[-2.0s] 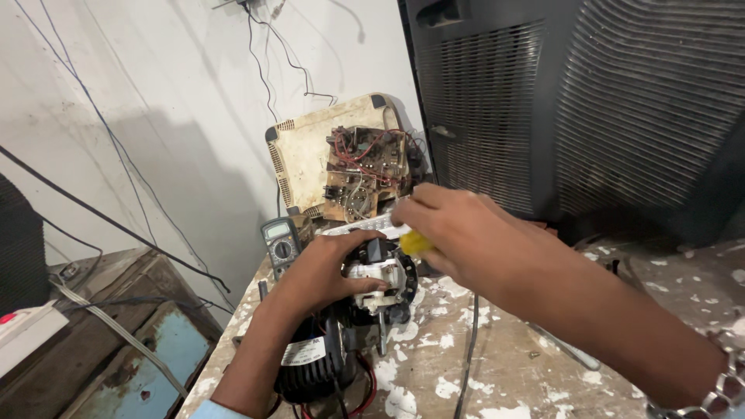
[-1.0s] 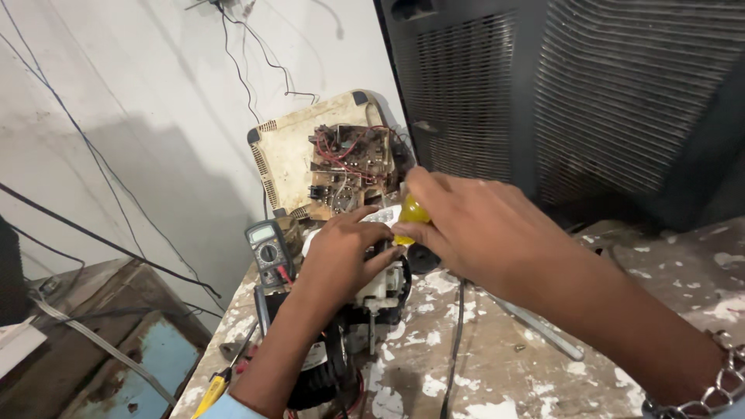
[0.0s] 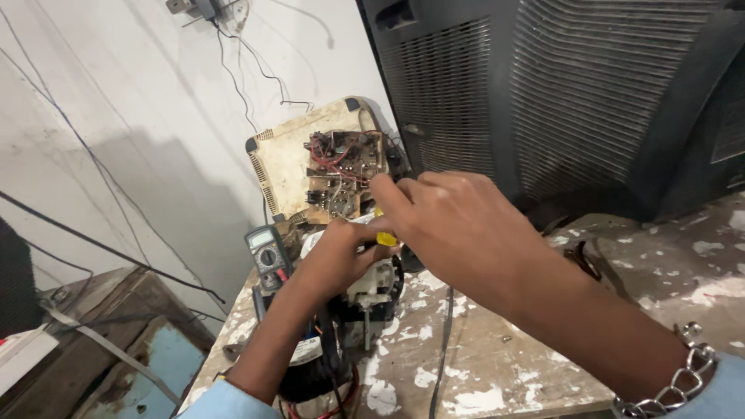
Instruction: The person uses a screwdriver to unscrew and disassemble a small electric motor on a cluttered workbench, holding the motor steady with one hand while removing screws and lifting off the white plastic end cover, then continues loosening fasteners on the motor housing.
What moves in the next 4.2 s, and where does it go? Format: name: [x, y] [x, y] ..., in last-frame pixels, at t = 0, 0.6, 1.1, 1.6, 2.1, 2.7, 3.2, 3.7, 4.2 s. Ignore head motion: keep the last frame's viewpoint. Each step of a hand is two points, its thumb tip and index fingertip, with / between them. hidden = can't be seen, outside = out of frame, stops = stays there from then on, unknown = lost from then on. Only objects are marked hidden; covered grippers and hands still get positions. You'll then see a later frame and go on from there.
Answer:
yellow-handled screwdriver: [387, 233] [377, 226] [382, 234] [387, 217] [390, 217] [398, 226] [384, 251] [399, 231] [395, 225]
left hand: [386, 255]/[394, 238] [380, 253]/[386, 232] [390, 255]/[395, 229] [396, 244]/[395, 227] [406, 250]/[399, 223] [404, 248]/[400, 212] [404, 253]/[407, 232] [403, 257]/[397, 217] [403, 250]/[399, 208]
right hand: [409, 221]/[405, 201] [405, 232]/[377, 199] [408, 225]/[400, 205] [412, 250]/[393, 188] [403, 245]/[437, 217] [427, 246]/[402, 202] [380, 274]/[396, 222] [403, 253]/[433, 221] [396, 250]/[411, 194]

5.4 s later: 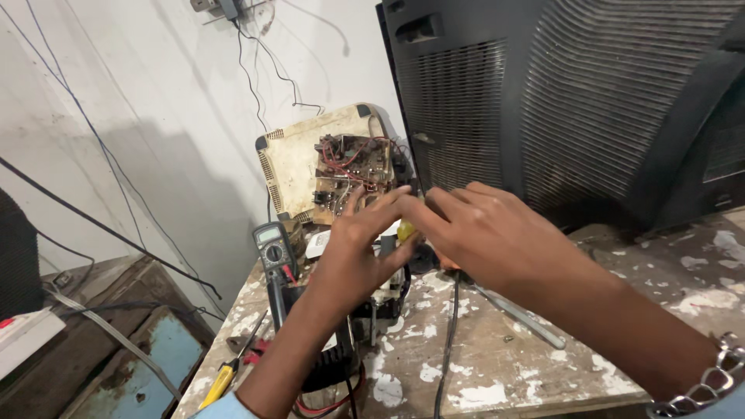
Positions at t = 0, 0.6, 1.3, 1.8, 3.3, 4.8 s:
left hand: [413, 244]/[416, 203] [414, 247]/[409, 199] [418, 249]/[418, 215] [415, 258]/[415, 223] [415, 257]/[417, 215] [412, 242]/[402, 204]
right hand: [441, 249]/[409, 202] [414, 242]/[420, 203] [430, 245]/[412, 203] [405, 243]/[403, 208] [420, 244]/[406, 194] [411, 238]/[424, 194]

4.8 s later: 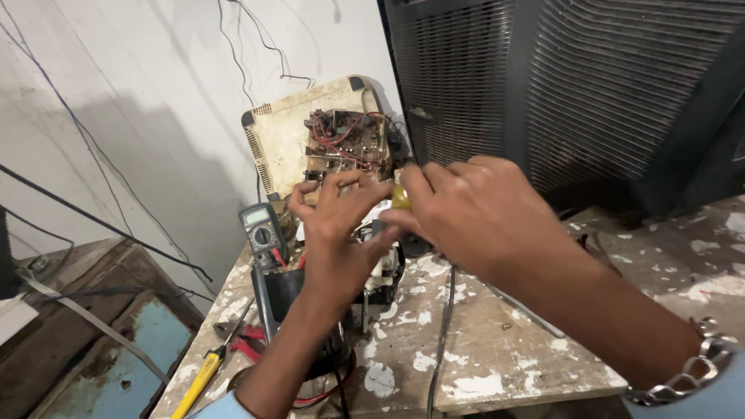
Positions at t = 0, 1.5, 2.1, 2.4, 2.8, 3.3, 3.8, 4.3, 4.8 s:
left hand: [405, 225]/[394, 184] [415, 230]/[406, 189] [415, 227]/[405, 178] [415, 231]/[407, 177] [420, 240]/[409, 173] [413, 229]/[401, 179] [412, 235]/[407, 187] [403, 237]/[401, 190] [401, 232]/[399, 189]
right hand: [403, 221]/[418, 172] [408, 229]/[428, 194] [409, 234]/[416, 172] [408, 229]/[429, 188] [419, 228]/[451, 200] [402, 225]/[424, 189] [390, 225]/[402, 180] [408, 226]/[388, 176] [415, 231]/[398, 172]

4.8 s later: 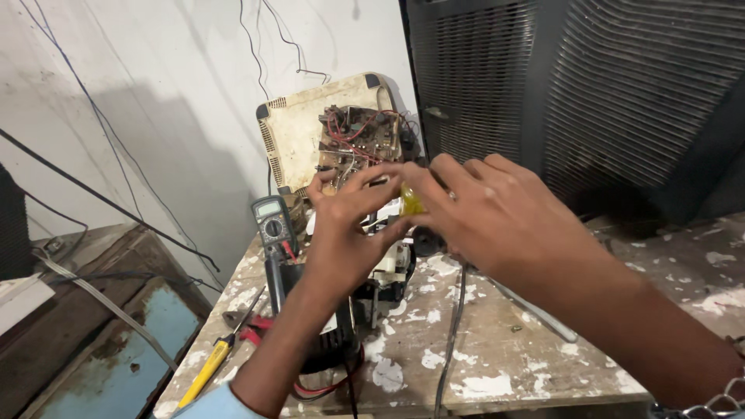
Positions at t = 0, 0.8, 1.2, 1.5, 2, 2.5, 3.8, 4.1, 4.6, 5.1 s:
right hand: [431, 228]/[416, 167] [412, 222]/[438, 190] [410, 217]/[426, 180] [421, 227]/[413, 179] [419, 223]/[412, 175] [432, 231]/[432, 175] [408, 213]/[402, 165] [407, 227]/[441, 196] [409, 218]/[406, 179] [418, 215]/[410, 181]

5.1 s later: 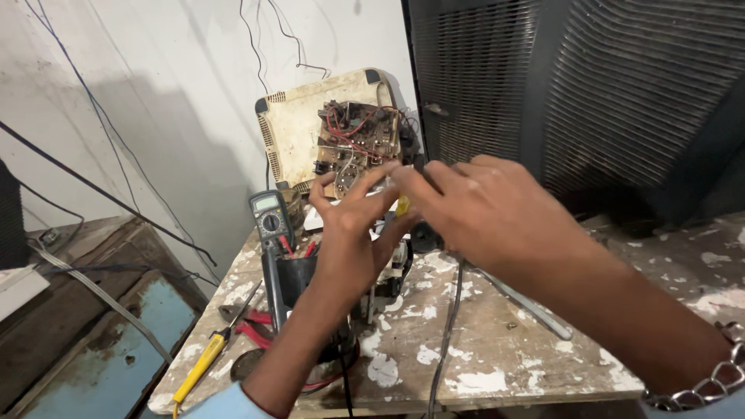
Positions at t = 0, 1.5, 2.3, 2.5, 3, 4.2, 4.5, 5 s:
yellow-handled screwdriver: [403, 205] [412, 204] [405, 214] [410, 210] [419, 201] [409, 203] [401, 206] [402, 219]
left hand: [414, 217]/[412, 188] [413, 227]/[406, 182] [407, 230]/[408, 194] [417, 232]/[403, 186] [418, 234]/[413, 200] [410, 222]/[408, 197] [410, 226]/[405, 194] [399, 288]/[397, 202]
right hand: [417, 209]/[411, 174] [407, 223]/[439, 193] [414, 235]/[410, 179] [423, 236]/[439, 197] [417, 232]/[451, 197] [461, 223]/[416, 173] [451, 217]/[408, 185] [444, 239]/[403, 197]

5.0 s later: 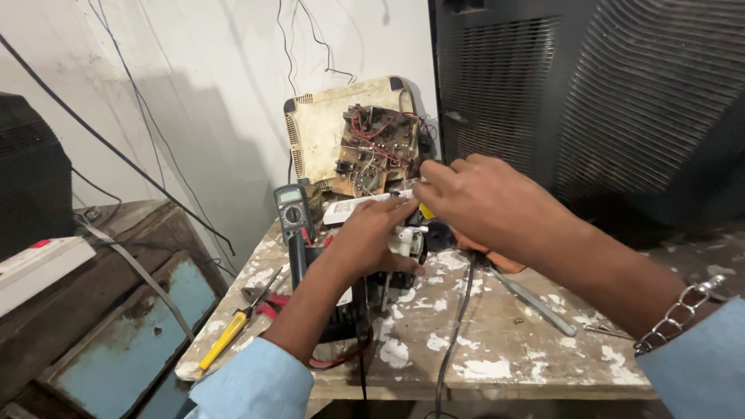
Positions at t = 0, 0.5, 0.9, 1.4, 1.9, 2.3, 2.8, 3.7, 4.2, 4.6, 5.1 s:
yellow-handled screwdriver: [427, 211] [426, 217] [430, 216] [424, 211] [433, 212] [442, 217] [437, 205] [428, 210] stops
left hand: [418, 278]/[422, 197] [412, 272]/[420, 198] [413, 270]/[421, 193] [407, 282]/[417, 203] [406, 278]/[421, 198] [409, 277]/[423, 192] [405, 277]/[422, 190] [404, 272]/[428, 187] stops
right hand: [466, 232]/[429, 190] [465, 234]/[457, 209] [456, 227]/[441, 188] [462, 236]/[428, 196] [456, 227]/[451, 197] [451, 231]/[458, 195] [459, 232]/[432, 191] [458, 221]/[464, 215] [448, 208]/[438, 196] [459, 216]/[465, 208] [444, 223]/[435, 205]

